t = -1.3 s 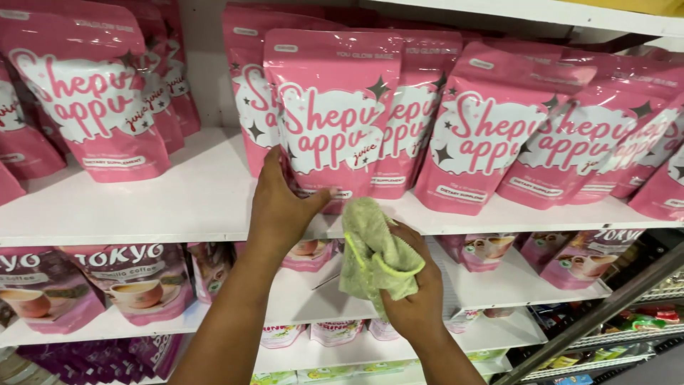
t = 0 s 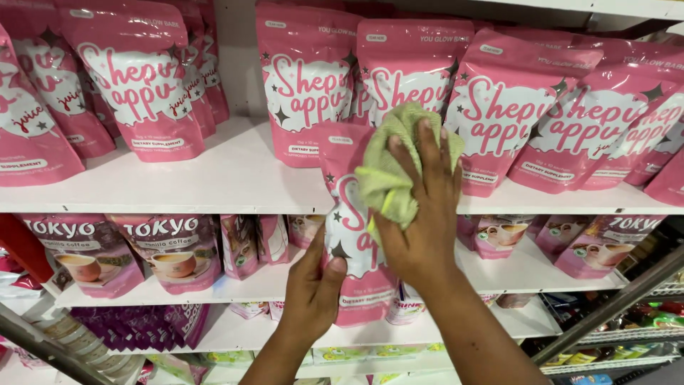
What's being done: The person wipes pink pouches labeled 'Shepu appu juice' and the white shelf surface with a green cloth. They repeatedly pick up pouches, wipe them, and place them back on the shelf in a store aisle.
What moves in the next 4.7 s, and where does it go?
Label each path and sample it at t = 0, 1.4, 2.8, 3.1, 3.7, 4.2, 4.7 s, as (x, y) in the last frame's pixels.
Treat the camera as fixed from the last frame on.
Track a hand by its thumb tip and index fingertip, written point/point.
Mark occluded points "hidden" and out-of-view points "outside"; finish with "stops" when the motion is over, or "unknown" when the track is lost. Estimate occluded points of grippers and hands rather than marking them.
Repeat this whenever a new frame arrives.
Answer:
green cloth: (404, 163) (331, 214) (265, 315) (320, 228) (263, 252) (306, 241) (318, 297)
pink Shepu appu pouch: (353, 225) (295, 199) (281, 181) (236, 207) (256, 165) (282, 202) (307, 182)
left hand: (343, 260)/(335, 220) (293, 257)/(282, 220) (253, 243)/(275, 226) (239, 251)/(260, 223) (266, 244)/(287, 217) (282, 261)/(284, 230) (314, 249)/(271, 209)
right hand: (370, 205)/(392, 145) (323, 198)/(369, 136) (264, 297)/(250, 228) (343, 195)/(364, 139) (271, 276)/(275, 192) (297, 226)/(316, 164) (337, 222)/(348, 197)

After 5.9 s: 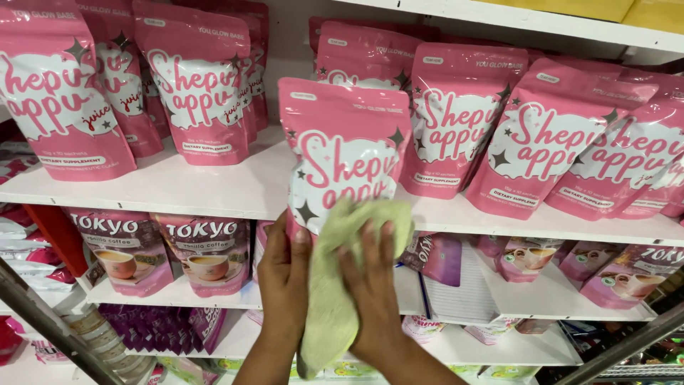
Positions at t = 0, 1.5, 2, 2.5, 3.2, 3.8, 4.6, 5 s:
green cloth: (344, 273) (267, 212) (268, 218) (356, 220) (484, 263) (496, 279) (504, 264) (504, 264)
pink Shepu appu pouch: (344, 171) (170, 102) (164, 99) (169, 105) stops
pink Shepu appu pouch: (361, 62) (361, 62) (361, 62) (361, 62) (356, 108) (352, 108) (359, 117) (359, 117)
left hand: (298, 232)/(294, 209) (182, 168)/(115, 128) (177, 166)/(125, 135) (277, 162)/(256, 131) (347, 164)/(304, 127) (343, 164)/(318, 141) (317, 129)/(292, 112) (321, 134)/(323, 112)
right hand: (315, 301)/(342, 244) (268, 229)/(229, 190) (270, 229)/(235, 193) (355, 244)/(322, 209) (464, 271)/(474, 253) (467, 289)/(482, 260) (345, 201)/(352, 167) (340, 200)/(353, 161)

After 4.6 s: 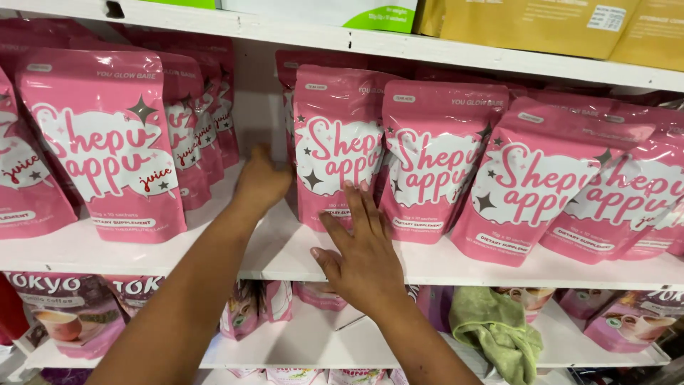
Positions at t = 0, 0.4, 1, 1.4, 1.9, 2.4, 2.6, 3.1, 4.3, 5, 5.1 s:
pink Shepu appu pouch: (338, 150) (338, 150) (333, 152) (319, 152) (371, 265) (388, 378) (407, 371) (448, 314) hidden hidden hidden
pink Shepu appu pouch: (286, 91) (282, 97) (270, 104) (250, 127) (278, 233) (338, 344) (360, 352) (388, 342) (443, 299) (462, 289) (419, 310)
left hand: (291, 166)/(264, 148) (299, 167)/(301, 144) (296, 172)/(271, 131) (290, 200)/(241, 144) (301, 311)/(225, 240) outside/(320, 360) outside/(345, 362) (377, 374)/(362, 362) (404, 272)/(418, 279) (416, 314)/(414, 284) (428, 314)/(419, 288)
right hand: (315, 253)/(322, 214) (309, 252)/(324, 206) (309, 251)/(335, 192) (323, 244)/(337, 189) (351, 351)/(414, 263) outside/(429, 374) outside/(444, 375) (455, 328)/(477, 304) (449, 314)/(461, 292) (442, 302)/(481, 281) (435, 309)/(479, 288)

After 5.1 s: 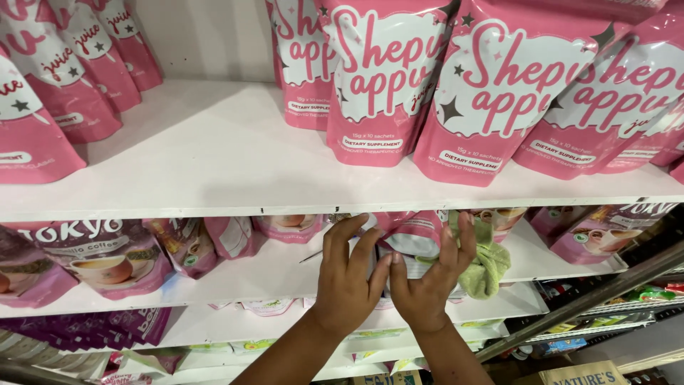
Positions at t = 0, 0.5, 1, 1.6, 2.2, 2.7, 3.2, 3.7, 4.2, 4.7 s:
pair of pink Shepu appu pouches: (301, 59) (301, 59) (300, 47) (299, 51) (247, 60) (188, 115) (265, 317) (255, 288) (255, 268) (271, 266)
pink Shepu appu pouch: (379, 73) (379, 73) (379, 73) (366, 52) (342, 70) (355, 111) (389, 295) (355, 266) (349, 247) (358, 258)
left hand: (388, 256)/(377, 229) (335, 160)/(273, 95) (311, 116)/(284, 73) (308, 126)/(303, 86) (265, 145)/(260, 91) (238, 227)/(210, 146) (300, 303)/(284, 253) (273, 327)/(260, 278) (297, 307)/(245, 271) (300, 309)/(270, 276)
right hand: (396, 251)/(445, 226) (363, 178)/(424, 132) (341, 166)/(378, 106) (337, 170)/(374, 112) (338, 173)/(373, 111) (331, 216)/(395, 117) (347, 357)/(385, 291) (343, 305)/(384, 263) (340, 271)/(383, 232) (359, 288)/(391, 235)

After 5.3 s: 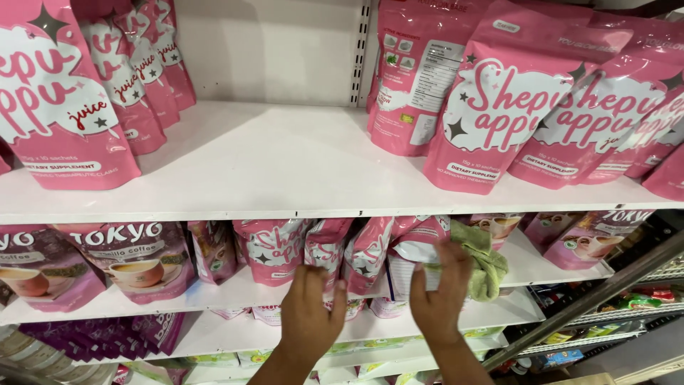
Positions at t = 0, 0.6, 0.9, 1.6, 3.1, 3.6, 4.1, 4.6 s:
pink Shepu appu pouch: (417, 77) (421, 75) (415, 71) (451, 109) (422, 259) (411, 256) (405, 259) (405, 251)
pink Shepu appu pouch: (508, 102) (511, 103) (511, 103) (533, 139) (485, 248) (478, 221) hidden hidden
left hand: (336, 285)/(323, 275) (407, 139)/(374, 102) (417, 116)/(367, 80) (431, 188)/(405, 136) (415, 305)/(391, 268) (408, 305)/(384, 282) (406, 302)/(385, 279) (394, 292)/(377, 280)
right hand: (421, 266)/(437, 243) (463, 176)/(544, 137) (467, 176)/(543, 136) (480, 208)/(535, 170) (491, 265)/(517, 240) (462, 210)/(473, 197) (418, 213)/(426, 200) (434, 225)/(441, 210)

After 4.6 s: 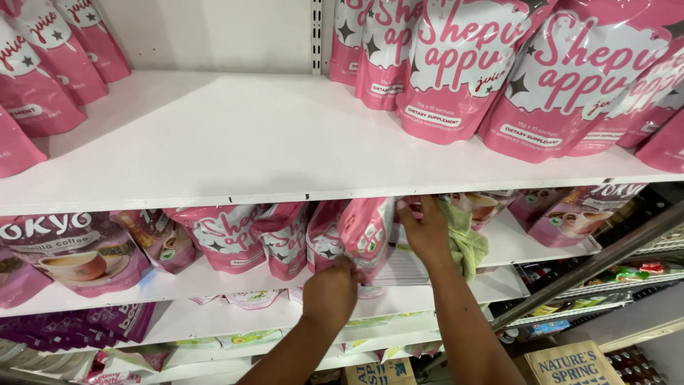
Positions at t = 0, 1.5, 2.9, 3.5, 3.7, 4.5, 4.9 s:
green cloth: (464, 237) (516, 193) (251, 81) (298, 80) (207, 115) (414, 169) (437, 246)
pink Shepu appu pouch: (369, 233) (343, 250) (343, 250) (343, 250) (343, 250) (343, 250) (375, 232)
left hand: (358, 277)/(340, 265) (372, 274)/(380, 251) (28, 134)/(51, 89) (65, 130)/(83, 112) (61, 123)/(75, 106) (320, 294)/(323, 266) (365, 288)/(343, 247)
right hand: (401, 203)/(409, 187) (502, 237)/(570, 210) (197, 131)/(210, 110) (257, 96)/(277, 75) (175, 157)/(180, 121) (409, 205)/(427, 173) (434, 252)/(466, 230)

